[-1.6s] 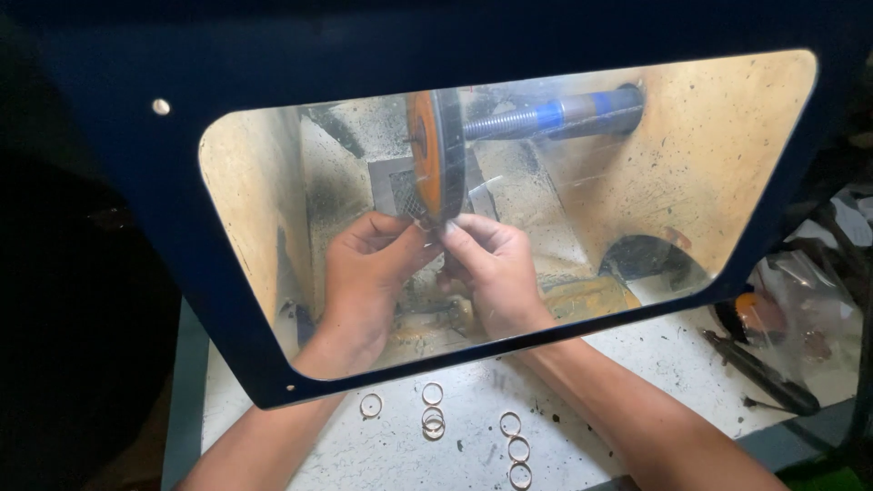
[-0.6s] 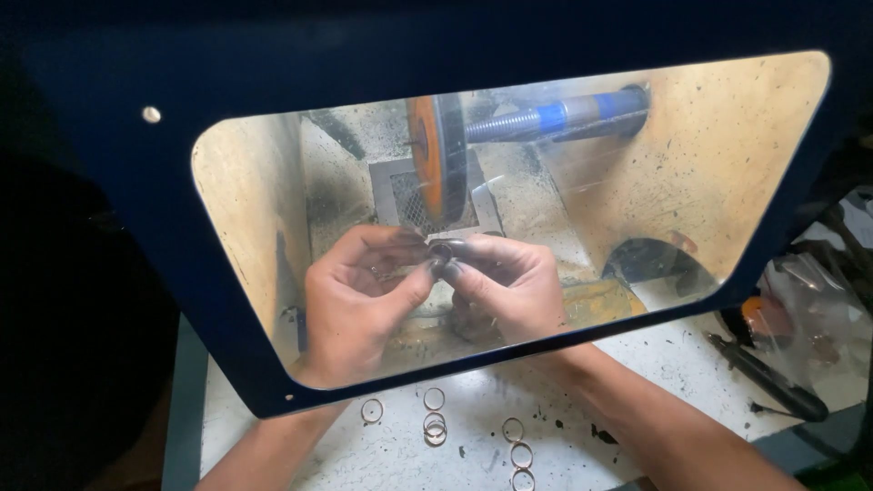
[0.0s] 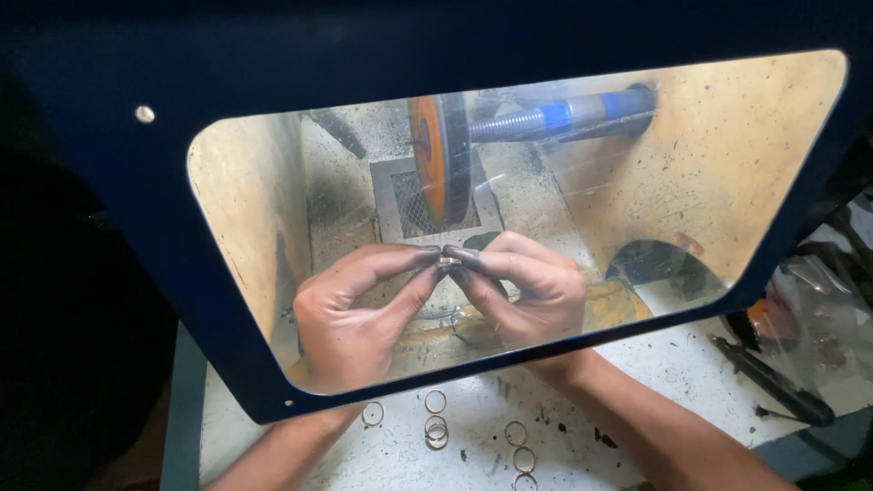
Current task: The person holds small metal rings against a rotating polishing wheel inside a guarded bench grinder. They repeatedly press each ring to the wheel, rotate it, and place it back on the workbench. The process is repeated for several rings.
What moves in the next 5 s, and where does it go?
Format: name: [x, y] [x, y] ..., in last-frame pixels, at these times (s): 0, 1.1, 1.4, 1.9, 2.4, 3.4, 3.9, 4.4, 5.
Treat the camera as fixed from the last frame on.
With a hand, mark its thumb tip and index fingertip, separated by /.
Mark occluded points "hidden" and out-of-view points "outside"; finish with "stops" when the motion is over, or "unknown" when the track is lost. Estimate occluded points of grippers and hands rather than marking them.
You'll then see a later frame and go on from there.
small metal ring: hidden [606, 473] [606, 473] [606, 473] [594, 457] [422, 226] [429, 225] [425, 229] [410, 238]
left hand: [448, 269]/[437, 250] [391, 232]/[399, 224] [397, 236]/[406, 231] [390, 229]/[407, 244] [395, 230]/[410, 240] [413, 231]/[392, 216] [419, 229]/[393, 232] [416, 231]/[393, 233] [410, 245]/[381, 247]
right hand: [451, 266]/[446, 254] [453, 244]/[450, 239] [460, 241]/[452, 240] [600, 435]/[585, 415] [601, 451]/[600, 445] [423, 231]/[414, 234] [424, 215]/[413, 229] [426, 231]/[417, 240] [477, 260]/[468, 230]

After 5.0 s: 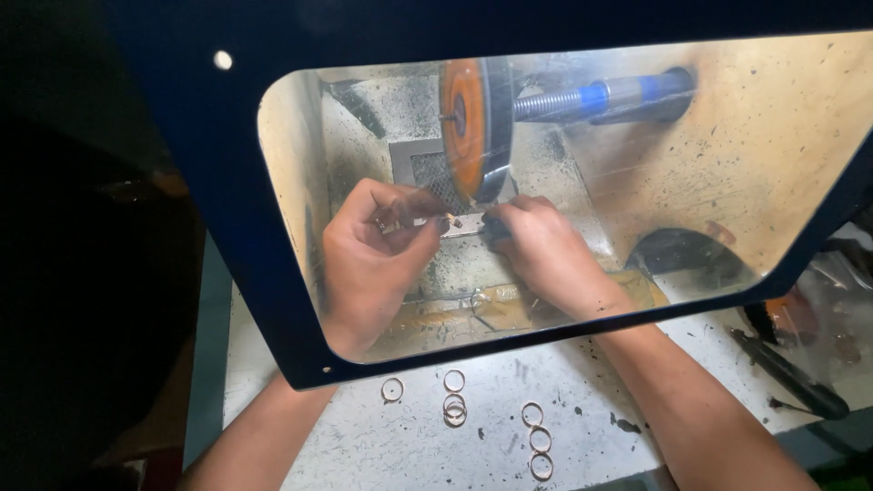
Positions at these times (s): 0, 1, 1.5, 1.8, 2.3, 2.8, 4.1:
small metal ring: [447, 217] [437, 205] [451, 214] [460, 216] [470, 214] [465, 209] [472, 216]
green polishing compound block: [495, 232] [482, 231] [500, 234] [510, 243] hidden hidden hidden
left hand: [445, 224]/[416, 225] [431, 221]/[415, 199] [445, 230]/[431, 208] [451, 227]/[435, 212] [462, 212]/[443, 204] [460, 211]/[436, 207] [467, 227]/[439, 208]
right hand: [499, 245]/[491, 215] [474, 219]/[515, 181] [497, 259]/[495, 232] [456, 236]/[460, 217] [468, 215]/[466, 202] [466, 216]/[467, 205] [474, 221]/[477, 212]

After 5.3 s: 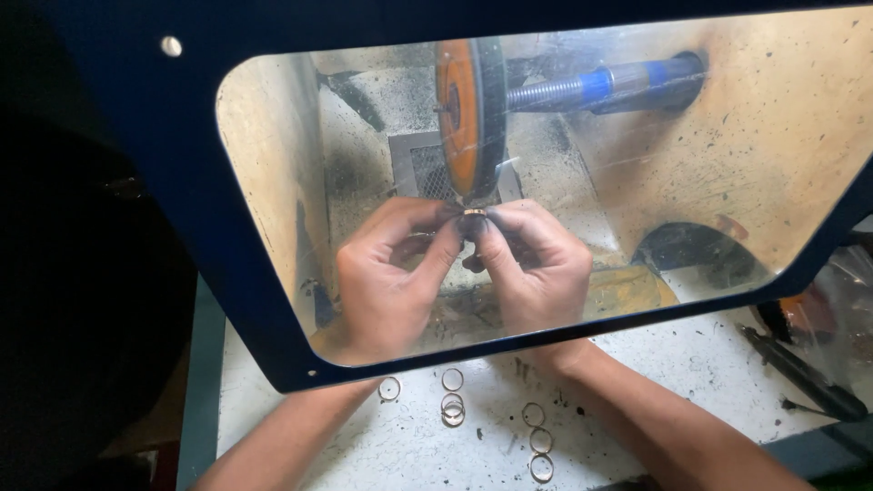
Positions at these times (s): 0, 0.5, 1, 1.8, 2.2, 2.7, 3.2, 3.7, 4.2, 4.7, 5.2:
small metal ring: [473, 213] [464, 203] [458, 201] [472, 215] [478, 220] [467, 209] [472, 212] [469, 212] [468, 213] [466, 208] [458, 210]
left hand: [463, 222]/[462, 209] [461, 208]/[457, 194] [458, 207]/[454, 192] [467, 225]/[461, 212] [471, 234]/[454, 213] [462, 208]/[427, 203] [457, 214]/[428, 205] [456, 212]/[435, 211] [454, 214]/[433, 219] [461, 218]/[452, 210] [450, 219]/[440, 199]
right hand: [478, 218]/[468, 220] [469, 207]/[464, 199] [463, 206]/[458, 200] [480, 215]/[474, 208] [474, 217]/[472, 211] [475, 213]/[467, 203] [478, 211]/[470, 197] [473, 210]/[466, 195] [474, 208]/[464, 196] [475, 215]/[464, 217] [464, 210]/[458, 216]

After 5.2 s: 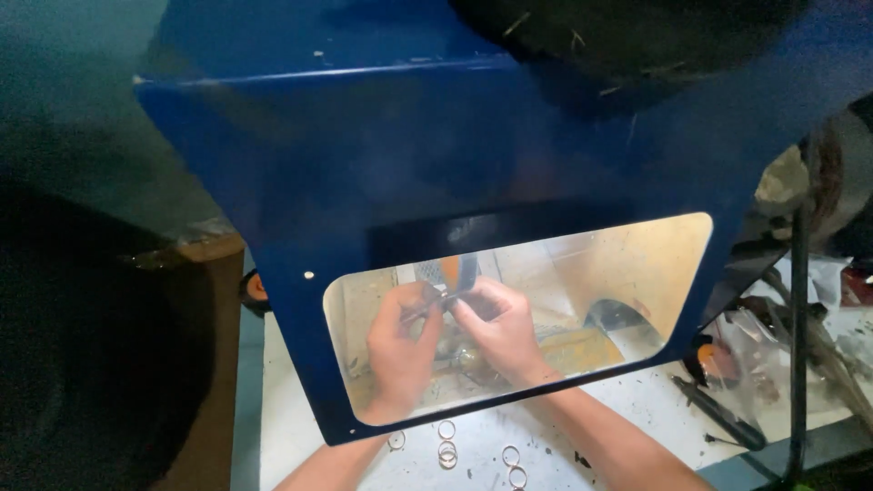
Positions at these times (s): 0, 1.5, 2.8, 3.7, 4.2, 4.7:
left hand: [440, 305]/[432, 290] [441, 299]/[426, 308] [444, 299]/[447, 289] [444, 304]/[438, 289] [452, 313]/[447, 306] [456, 316]/[438, 306]

